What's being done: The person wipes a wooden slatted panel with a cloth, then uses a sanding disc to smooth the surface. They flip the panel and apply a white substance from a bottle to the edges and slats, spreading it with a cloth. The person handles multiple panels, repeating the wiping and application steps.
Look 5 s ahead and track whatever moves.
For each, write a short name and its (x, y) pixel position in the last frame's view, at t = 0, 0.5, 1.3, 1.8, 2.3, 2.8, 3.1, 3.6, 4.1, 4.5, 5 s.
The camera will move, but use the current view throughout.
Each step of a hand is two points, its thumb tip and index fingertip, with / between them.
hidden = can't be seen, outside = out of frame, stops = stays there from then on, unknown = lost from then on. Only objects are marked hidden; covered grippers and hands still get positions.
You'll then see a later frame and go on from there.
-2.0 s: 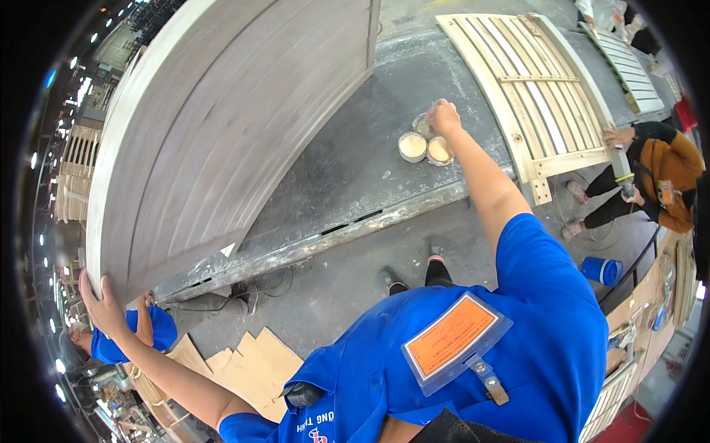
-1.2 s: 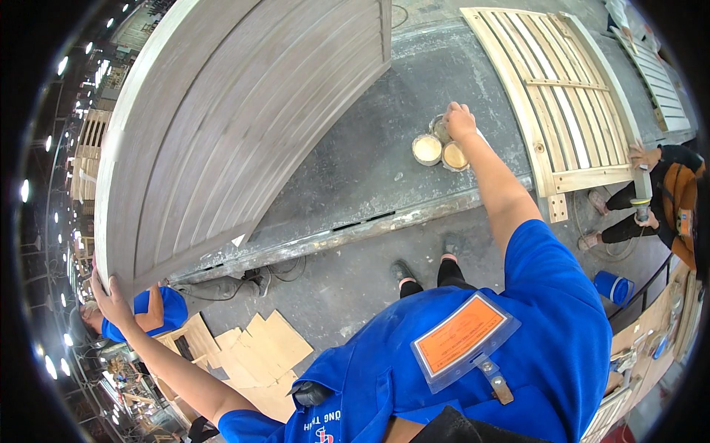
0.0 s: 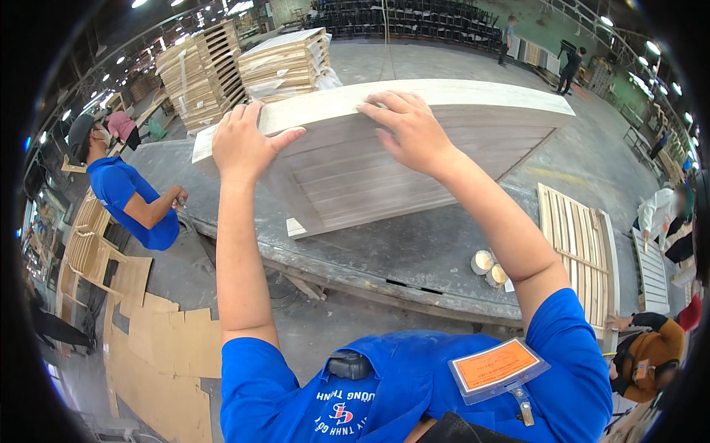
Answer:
grey slatted wooden panel: (383, 161) (376, 163) (416, 144) (408, 141) (490, 178) (450, 147) (417, 139) (372, 124) (346, 135) (335, 137) (336, 130)
left hand: (301, 133)/(259, 108) (301, 132)/(258, 107) (272, 122)/(242, 99) (267, 102)/(248, 90) (473, 237)/(468, 205) (437, 174)/(423, 150) (376, 154)/(356, 135) (297, 157)/(276, 145) (257, 152)/(235, 142) (221, 150)/(199, 142) (162, 137)/(144, 130)
right hand: (380, 129)/(364, 109) (372, 135)/(360, 108) (352, 141)/(361, 101) (554, 262)/(554, 262) (564, 368)/(560, 368) (549, 350)/(556, 354) (557, 342)/(560, 345) (562, 339)/(563, 342) (565, 338)/(565, 340) (567, 337)/(567, 339) (555, 373)/(552, 372)

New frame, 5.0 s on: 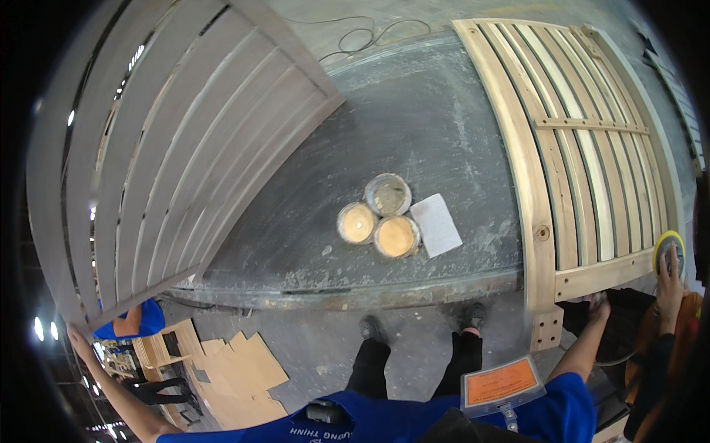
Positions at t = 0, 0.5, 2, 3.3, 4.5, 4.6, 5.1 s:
grey slatted wooden panel: (177, 150) (157, 178) (86, 291) stops
white glue bottle with nozzle: hidden (472, 332) (47, 256) (49, 258) (52, 269) stops
left hand: (73, 318)/(69, 318) (79, 283)/(67, 279) (88, 307)/(71, 304) stops
right hand: (604, 290)/(600, 287) (479, 331)/(474, 326) (43, 248)/(43, 231) (45, 250)/(46, 234) (48, 261)/(48, 246) stops

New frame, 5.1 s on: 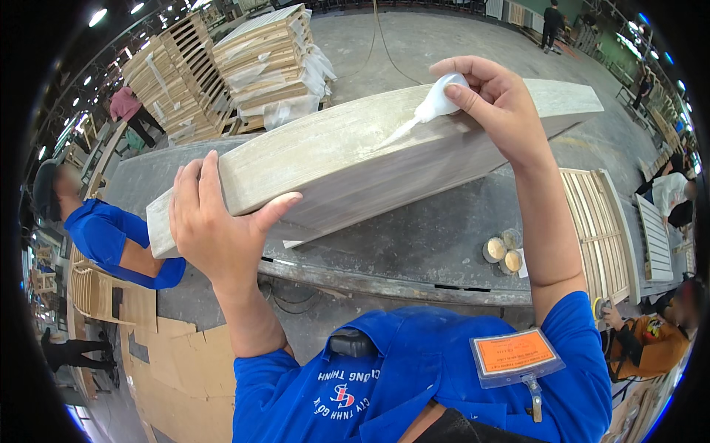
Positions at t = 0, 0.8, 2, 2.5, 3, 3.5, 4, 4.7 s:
grey slatted wooden panel: (383, 177) (365, 183) (388, 161) (383, 126) (380, 128) (369, 128) (320, 145) (361, 127)
white glue bottle with nozzle: (440, 99) (441, 117) hidden (488, 239) (482, 245) stops
white sandpaper sheet: (522, 264) (522, 264) (522, 264) (522, 264) (509, 265) (477, 242) (207, 98) (184, 122)
left hand: (298, 193)/(212, 156) (300, 227)/(208, 180) (228, 175)/(188, 145) (178, 133)/(163, 114) (209, 116)/(185, 101) (234, 111)/(195, 96) (240, 122)/(197, 102) (239, 114)/(198, 95)
right hand: (445, 89)/(431, 71) (457, 109)/(444, 89) (589, 142)/(581, 132) (482, 244)/(484, 244) (516, 264)/(518, 262) (539, 224)/(544, 223) (300, 85)/(274, 71) (224, 130)/(220, 116)

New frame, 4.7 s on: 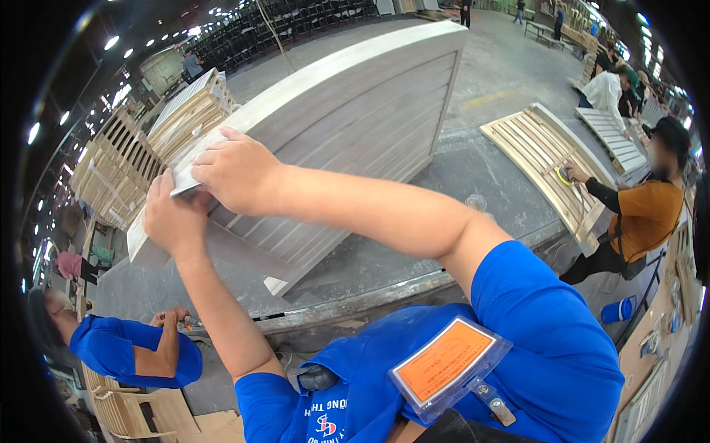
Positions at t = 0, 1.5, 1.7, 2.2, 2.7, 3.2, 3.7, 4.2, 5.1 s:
grey slatted wooden panel: (327, 150) (321, 147) (317, 147) (326, 141) (318, 160) (338, 180) (364, 249) (369, 272) (365, 266)
white sandpaper sheet: (191, 172) hidden hidden hidden hidden hidden hidden (455, 162) (389, 166)
cluster of three putty cups: (477, 207) (470, 220) (493, 210) (507, 188) stops
left hand: (215, 174)/(169, 168) (305, 73)/(281, 55) (295, 68)/(272, 57) (317, 77)/(305, 48) (194, 162)/(163, 152) (187, 208)/(192, 214) (258, 208)/(246, 230) (270, 226)/(259, 246) (372, 173)/(368, 181)
right hand: (210, 189)/(201, 178) (487, 227)/(483, 221) (509, 218)/(505, 212) (486, 136)/(488, 125) (429, 79)/(424, 81) (458, 100)/(458, 106) (454, 156)/(463, 161) (456, 172)/(461, 176) (517, 192)/(516, 189)

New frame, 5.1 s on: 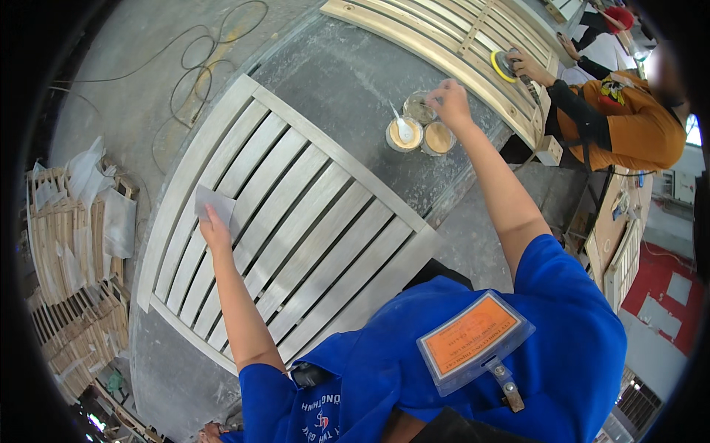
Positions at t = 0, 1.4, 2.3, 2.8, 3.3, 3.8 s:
white sandpaper sheet: (214, 206) hidden (224, 348) (259, 254) stops
left hand: (206, 203)/(210, 202) (234, 312)/(229, 312) (221, 325)/(208, 329) (264, 267)/(240, 244) unknown
right hand: (429, 101)/(427, 96) (419, 112)/(418, 111) (370, 72)/(370, 70) (204, 128)/(205, 125) (204, 135)/(209, 125) (200, 138)/(211, 121)

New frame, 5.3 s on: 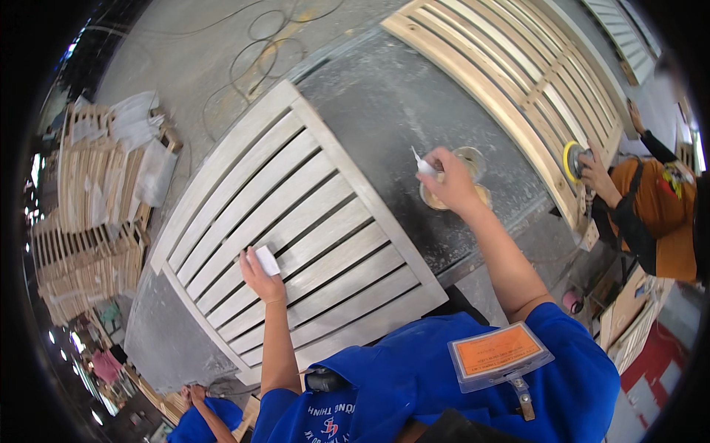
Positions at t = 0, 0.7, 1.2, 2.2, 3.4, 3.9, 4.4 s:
white glue bottle with nozzle: (427, 168) (261, 120) (257, 121) (254, 122) (257, 115) (434, 172) (414, 189)
white sandpaper sheet: (265, 261) (271, 266) hidden hidden (270, 265) (263, 262) (322, 208)
right hand: (417, 176)/(428, 166) (265, 122)/(266, 113) (260, 122)/(263, 113) (259, 123)/(262, 115) (265, 117)/(269, 107) (441, 179)/(445, 168) (313, 189)/(310, 193)

